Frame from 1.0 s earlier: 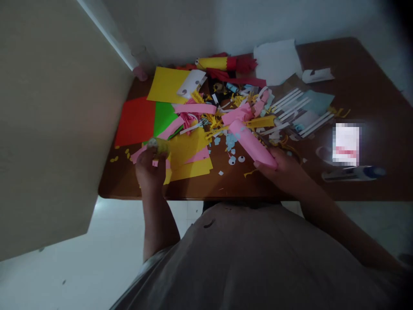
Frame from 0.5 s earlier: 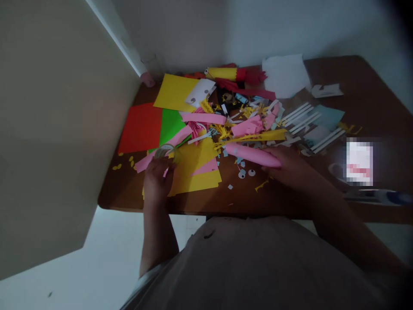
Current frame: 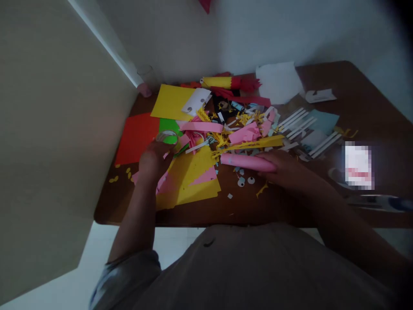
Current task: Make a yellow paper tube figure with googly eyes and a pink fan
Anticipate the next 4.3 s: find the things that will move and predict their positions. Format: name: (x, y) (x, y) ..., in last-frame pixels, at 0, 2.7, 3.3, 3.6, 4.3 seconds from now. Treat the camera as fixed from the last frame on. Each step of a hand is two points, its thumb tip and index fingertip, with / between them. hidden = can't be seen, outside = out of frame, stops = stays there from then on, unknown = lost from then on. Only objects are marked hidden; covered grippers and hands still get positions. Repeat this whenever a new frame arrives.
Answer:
folded pink paper fan: (245, 134) (245, 134) (257, 142) (265, 146) (267, 143)
left hand: (175, 151)/(175, 149) (199, 139)/(195, 139) (200, 146)/(199, 144) (211, 140)/(209, 139) (244, 142)/(242, 138)
right hand: (259, 172)/(253, 164) (255, 99)/(248, 100) (222, 130)/(225, 125) (267, 136)/(264, 138) (289, 98)/(288, 100)

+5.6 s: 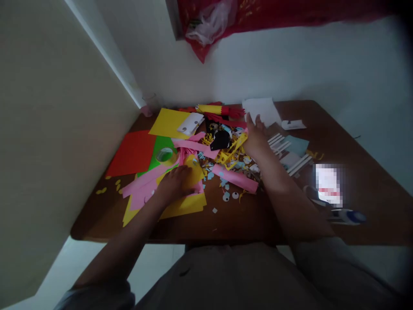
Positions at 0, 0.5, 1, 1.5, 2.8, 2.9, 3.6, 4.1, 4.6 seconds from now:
pink paper tube: (235, 178) (234, 178) (238, 166) (241, 160) (224, 180) (222, 180) (211, 178) (201, 175) (207, 199)
yellow scalloped paper sheet: (187, 179) (187, 179) (187, 179) (176, 187) (165, 224) (217, 219) (236, 209) (231, 198) (230, 197)
left hand: (194, 190)/(192, 170) (187, 177)/(181, 168) unknown
right hand: (243, 139)/(246, 117) (240, 183)/(244, 183) (236, 162)/(238, 167) (236, 168)/(241, 164) (217, 189)/(220, 168) unknown

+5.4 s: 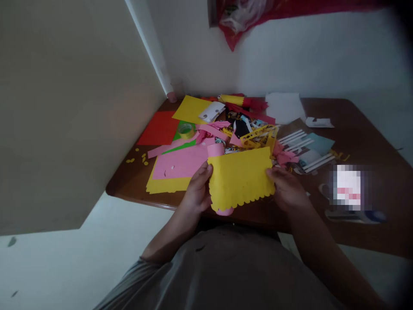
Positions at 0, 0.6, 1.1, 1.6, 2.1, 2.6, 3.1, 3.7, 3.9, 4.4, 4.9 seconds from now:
yellow scalloped paper sheet: (241, 178) (236, 181) (233, 180) (227, 179) (225, 180) (230, 180) (235, 176) (236, 177) (236, 177) (236, 177) (229, 184)
left hand: (214, 166)/(219, 161) (211, 165)/(220, 164) (212, 161)/(222, 166) (213, 160)/(224, 164) (212, 161)/(226, 164) (213, 162)/(223, 165) (213, 161)/(218, 162) (214, 162)/(218, 163) (214, 162)/(220, 163) (213, 162)/(220, 164) (222, 166)/(228, 166)
right hand: (265, 170)/(268, 174) (256, 173)/(257, 176) (249, 172)/(252, 177) (238, 174)/(242, 179) (237, 175)/(239, 181) (245, 172)/(247, 178) (256, 170)/(258, 176) (257, 170)/(259, 174) (257, 171)/(258, 175) (257, 171)/(258, 175) (239, 182)/(244, 153)

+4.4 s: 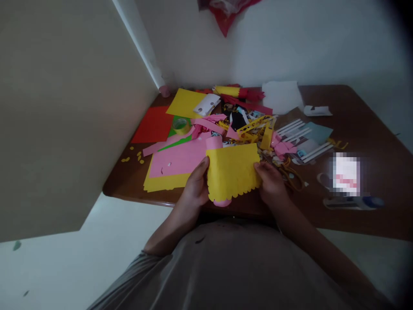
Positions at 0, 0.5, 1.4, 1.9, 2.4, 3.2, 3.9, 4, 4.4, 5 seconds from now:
pink paper tube: (218, 171) (222, 175) (214, 165) (215, 166) (214, 167) (211, 165) (217, 172) (217, 172) (220, 179) (220, 181)
yellow scalloped paper sheet: (233, 171) (226, 179) (232, 159) (235, 160) (229, 165) (261, 159) (241, 178) (240, 176) (228, 182) (225, 183)
left hand: (209, 157)/(216, 159) (218, 161)/(224, 160) (203, 152)/(213, 148) (215, 162)/(214, 148) (210, 162)/(212, 151) (199, 152)/(213, 151) (217, 166)/(221, 156) (216, 166)/(221, 156) (213, 170)/(224, 161) (213, 171)/(228, 167)
right hand: (254, 163)/(256, 168) (236, 176)/(240, 146) (240, 163)/(242, 161) (243, 168)/(244, 160) (240, 169)/(240, 170) (268, 169)/(266, 156) (242, 165)/(242, 163) (241, 163)/(242, 162) (236, 165)/(242, 163) (234, 165)/(239, 164)

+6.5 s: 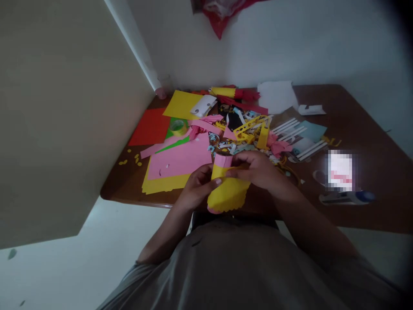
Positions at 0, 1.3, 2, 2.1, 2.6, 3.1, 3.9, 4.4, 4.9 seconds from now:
pink paper tube: (219, 182) (218, 187) (216, 190) (215, 189) (216, 188) (216, 188) (212, 178) stops
yellow scalloped paper sheet: (228, 189) (227, 198) (224, 197) (224, 196) (222, 194) (221, 193) (220, 177) (218, 180) (218, 182)
left hand: (222, 182)/(222, 171) (210, 178)/(223, 173) (221, 191)/(227, 177) (221, 188)/(228, 176) (221, 185)/(227, 177) (223, 191)/(229, 181) (223, 175)/(219, 164) (214, 168)/(219, 168) (218, 171)/(217, 168)
right hand: (223, 176)/(230, 171) (227, 178)/(229, 176) (224, 173)/(230, 173) (223, 171)/(231, 173) (224, 169)/(234, 175) (223, 168)/(236, 174) (220, 184)/(221, 181) stops

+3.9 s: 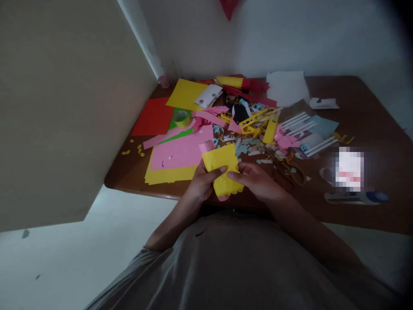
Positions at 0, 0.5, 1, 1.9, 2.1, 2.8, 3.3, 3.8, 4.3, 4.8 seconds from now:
pink paper tube: (215, 171) (215, 172) (215, 173) (221, 179) (220, 178) (213, 172) (214, 164) (226, 165) (225, 161) (233, 158)
yellow scalloped paper sheet: (223, 170) (221, 173) (222, 175) (228, 186) (225, 182) (218, 173) (216, 168) (227, 168) (226, 163) (233, 160)
left hand: (227, 168)/(222, 157) (218, 161)/(223, 161) (222, 164)/(221, 160) (233, 175)/(226, 163) (228, 166)/(225, 161) (225, 164)/(217, 159) (227, 163)/(213, 153) (231, 162)/(228, 149) (222, 148)/(217, 145) (219, 151)/(220, 148)
right hand: (224, 177)/(225, 174) (221, 177)/(223, 176) (222, 179)/(223, 173) (227, 168)/(233, 170) (228, 165)/(234, 172) (222, 182)/(228, 184) (228, 167)/(224, 160) (228, 158)/(229, 151) (232, 164)/(233, 149) (237, 167)/(232, 159)

